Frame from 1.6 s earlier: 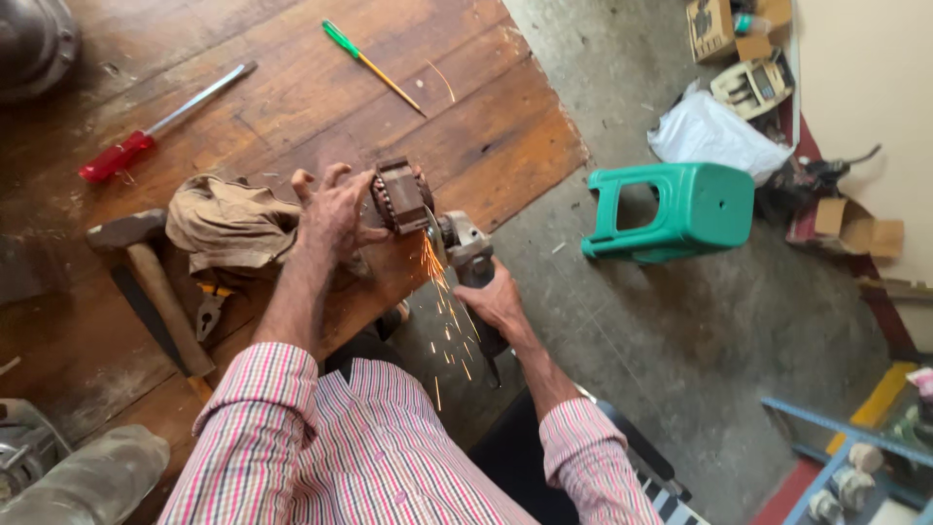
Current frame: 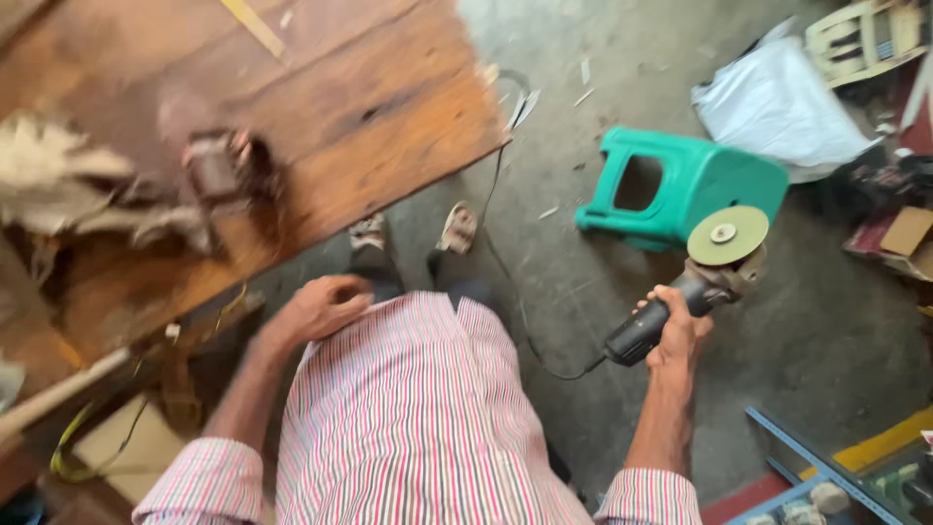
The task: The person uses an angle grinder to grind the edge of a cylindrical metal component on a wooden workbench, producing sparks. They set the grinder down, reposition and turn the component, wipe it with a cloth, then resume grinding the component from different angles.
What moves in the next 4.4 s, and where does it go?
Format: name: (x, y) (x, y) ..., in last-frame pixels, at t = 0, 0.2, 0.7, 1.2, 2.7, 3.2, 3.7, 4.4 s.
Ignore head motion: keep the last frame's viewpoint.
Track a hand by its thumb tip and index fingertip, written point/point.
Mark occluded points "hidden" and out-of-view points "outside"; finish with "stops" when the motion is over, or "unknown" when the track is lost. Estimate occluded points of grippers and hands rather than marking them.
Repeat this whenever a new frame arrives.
angle grinder: (691, 292) (732, 274) (783, 222) (838, 107) (118, 401) (60, 412) outside outside
left hand: (363, 297)/(359, 289) (479, 206)/(477, 190) (475, 52)/(493, 64) (725, 94)/(709, 76) (228, 381)/(174, 380) (155, 379)/(131, 381) (44, 311)/outside (88, 295)/(30, 293)
right hand: (659, 286)/(665, 290) (703, 271)/(706, 272) (760, 227)/(758, 230) (813, 119)/(798, 120) unknown

